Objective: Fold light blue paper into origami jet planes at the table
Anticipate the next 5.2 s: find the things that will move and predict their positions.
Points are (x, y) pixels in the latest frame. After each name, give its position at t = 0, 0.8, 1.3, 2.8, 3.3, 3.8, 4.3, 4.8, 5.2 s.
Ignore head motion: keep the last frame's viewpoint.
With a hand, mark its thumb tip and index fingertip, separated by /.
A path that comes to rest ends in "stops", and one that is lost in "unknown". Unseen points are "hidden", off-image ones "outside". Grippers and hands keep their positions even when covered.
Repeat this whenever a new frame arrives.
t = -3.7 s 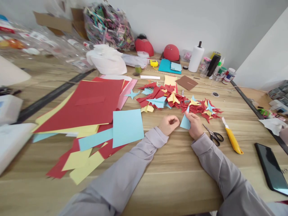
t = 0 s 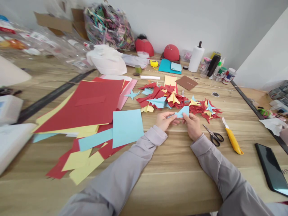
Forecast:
light blue folded paper jet: (183, 112) (185, 116) (185, 115) (180, 115) (181, 118) stops
left hand: (180, 115)/(178, 114) (181, 117)/(179, 115) (175, 112)/(176, 107) (176, 117)/(175, 116) stops
right hand: (183, 114)/(182, 118) (182, 115)/(183, 118) (183, 114)/(184, 116) (177, 119)/(179, 119) stops

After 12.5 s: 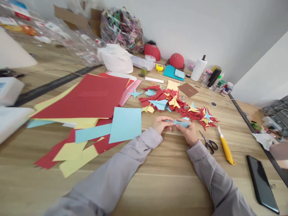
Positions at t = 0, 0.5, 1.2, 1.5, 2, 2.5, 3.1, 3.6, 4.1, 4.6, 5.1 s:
light blue folded paper jet: (181, 124) (181, 123) (182, 123) (180, 122) (180, 125) (178, 127) (176, 130) (176, 132) (176, 133) (178, 133) (179, 134)
right hand: (176, 125)/(176, 121) (176, 125)/(175, 124) (177, 126)/(177, 125) (180, 125)/(179, 122) (177, 124)/(181, 117) (176, 124)/(175, 126) (174, 130)/(177, 125) (174, 130)/(178, 126) (173, 130)/(176, 128) (175, 128)/(177, 131) (175, 128)/(177, 132)

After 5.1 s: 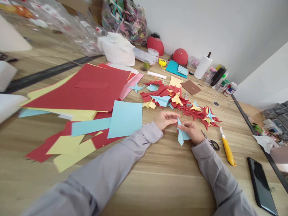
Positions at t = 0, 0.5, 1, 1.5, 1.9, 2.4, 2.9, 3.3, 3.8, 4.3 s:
left hand: (179, 122)/(180, 117) (179, 119)/(179, 117) (178, 118)/(179, 117) (179, 119)/(179, 116) (179, 119)/(178, 116) (179, 118)/(178, 117) (181, 121)/(179, 116) (180, 121)/(179, 116) (180, 120)/(178, 116) (179, 116)/(178, 114)

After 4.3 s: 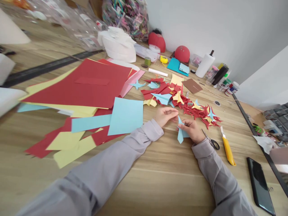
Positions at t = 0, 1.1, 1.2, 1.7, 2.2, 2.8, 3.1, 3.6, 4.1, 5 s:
left hand: (180, 114)/(179, 112) (182, 120)/(181, 113) (181, 120)/(181, 113) (182, 121)/(181, 113) (181, 119)/(180, 115) (180, 114)/(180, 113) (182, 122)/(181, 116) (181, 116)/(181, 116) stops

